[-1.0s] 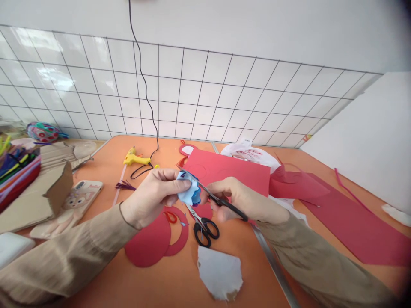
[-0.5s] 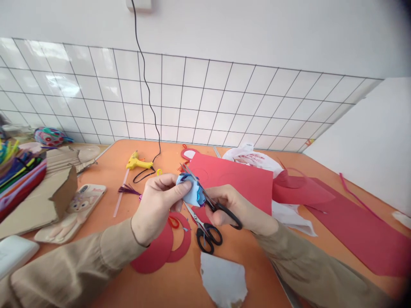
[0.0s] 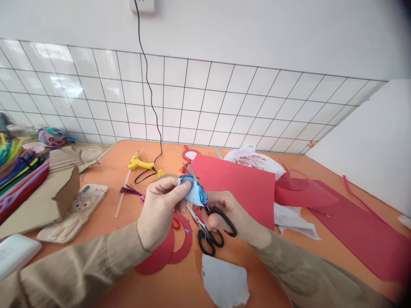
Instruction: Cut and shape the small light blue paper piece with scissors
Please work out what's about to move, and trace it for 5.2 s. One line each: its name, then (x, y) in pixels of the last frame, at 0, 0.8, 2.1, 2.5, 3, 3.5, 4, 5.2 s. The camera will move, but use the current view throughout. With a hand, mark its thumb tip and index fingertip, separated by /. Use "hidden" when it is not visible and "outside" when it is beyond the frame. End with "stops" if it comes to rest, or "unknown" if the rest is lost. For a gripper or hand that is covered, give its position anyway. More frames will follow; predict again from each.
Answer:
small light blue paper piece: (194, 192) (190, 195) (195, 196) (194, 196) (191, 196) (189, 198) (188, 197) (192, 208)
large black-handled scissors: (209, 208) (212, 209) (211, 209) (210, 209) (210, 208) (210, 209) (210, 209) (224, 214)
left hand: (190, 182)/(189, 198) (193, 181)/(189, 196) (193, 184)/(189, 200) (193, 184)/(187, 200) (191, 184)/(186, 197) (191, 185)/(181, 199) (193, 184)/(183, 198) (202, 196)/(194, 206)
right hand: (213, 227)/(200, 216) (216, 227)/(206, 220) (209, 225)/(205, 218) (212, 226)/(209, 220) (212, 228)/(211, 223) (214, 229)/(205, 221) (207, 226)/(200, 218) (215, 239)/(206, 219)

